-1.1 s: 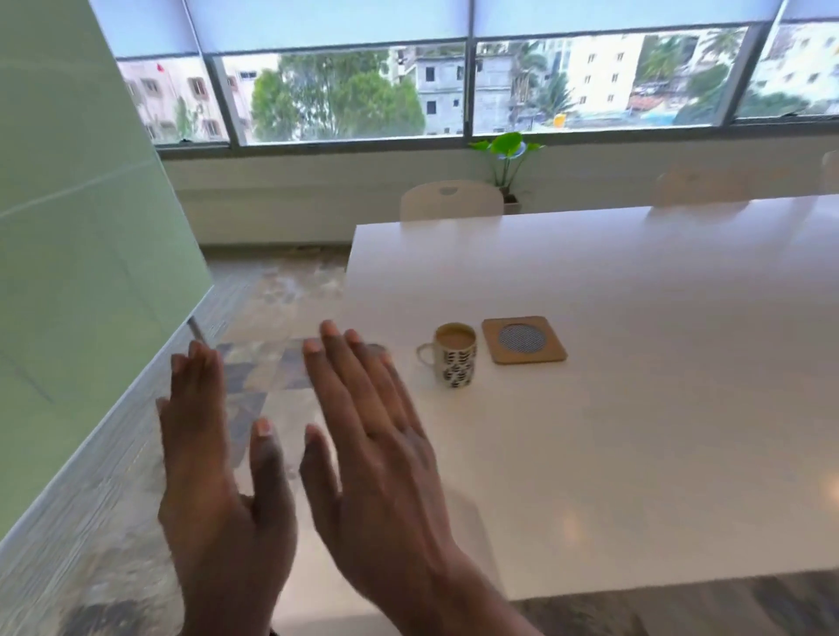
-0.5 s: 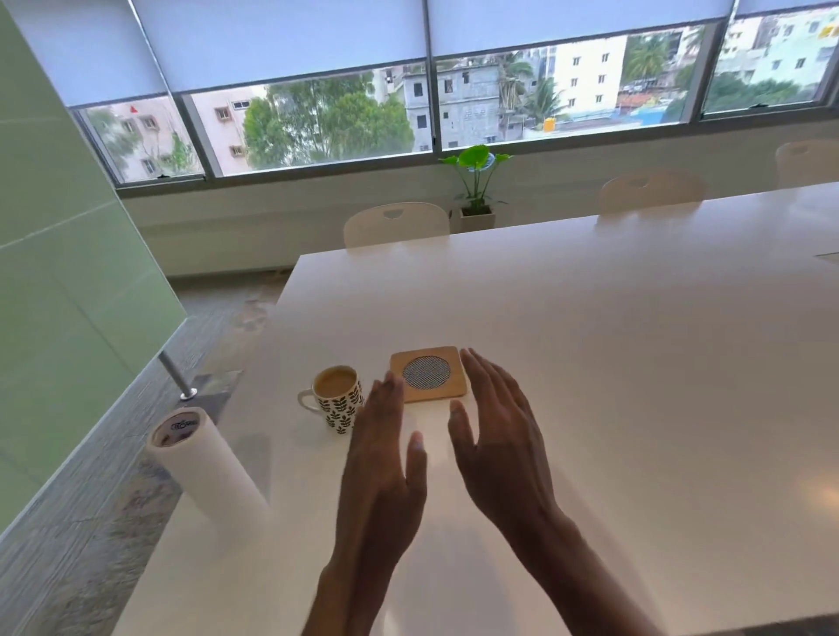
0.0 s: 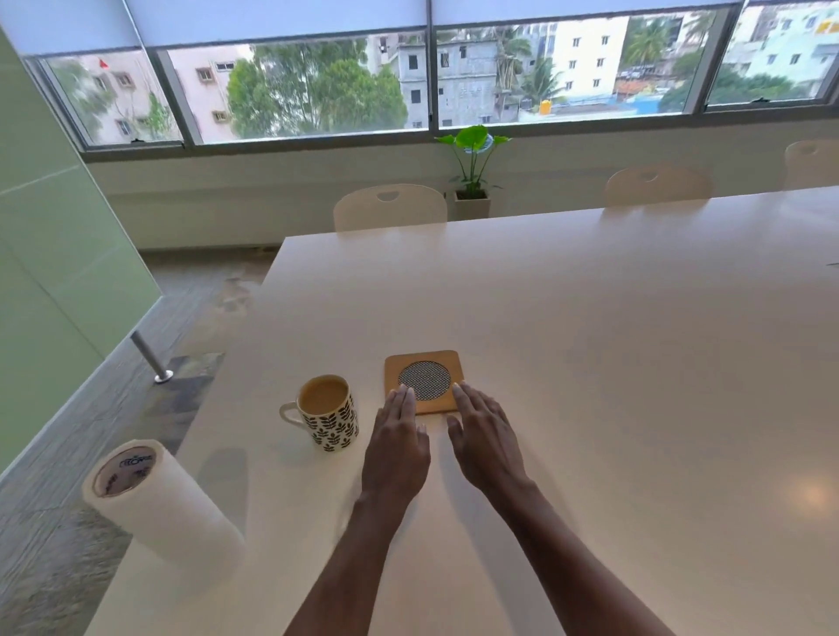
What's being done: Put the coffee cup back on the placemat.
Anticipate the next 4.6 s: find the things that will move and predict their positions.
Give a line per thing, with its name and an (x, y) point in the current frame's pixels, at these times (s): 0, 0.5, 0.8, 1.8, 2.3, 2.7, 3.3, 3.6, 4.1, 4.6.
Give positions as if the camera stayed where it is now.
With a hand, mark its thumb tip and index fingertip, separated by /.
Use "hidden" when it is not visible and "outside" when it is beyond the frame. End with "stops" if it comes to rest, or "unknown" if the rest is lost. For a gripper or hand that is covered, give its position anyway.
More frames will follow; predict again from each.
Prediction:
square wooden placemat with mesh center: (425, 380) (424, 381) (426, 386) (437, 501) (441, 527) stops
leaf-patterned coffee cup: (328, 412) (328, 412) (328, 412) (328, 412) (328, 412) (328, 412) (328, 412) (327, 411) (335, 406) (385, 426)
left hand: (420, 422)/(405, 384) (415, 399)/(406, 375) (417, 408)/(410, 386) (434, 552)/(414, 510) (436, 583)/(415, 536) (376, 493)/(347, 450) (285, 428)/(266, 404) (287, 420)/(289, 407) (288, 408)/(296, 397) (339, 433)/(338, 413)
right hand: (450, 415)/(458, 381) (438, 392)/(435, 377) (441, 400)/(437, 384) (464, 540)/(455, 503) (466, 570)/(456, 529) (396, 487)/(413, 432) (321, 440)/(342, 378) (322, 433)/(337, 381) (330, 428)/(346, 373) (383, 454)/(392, 385)

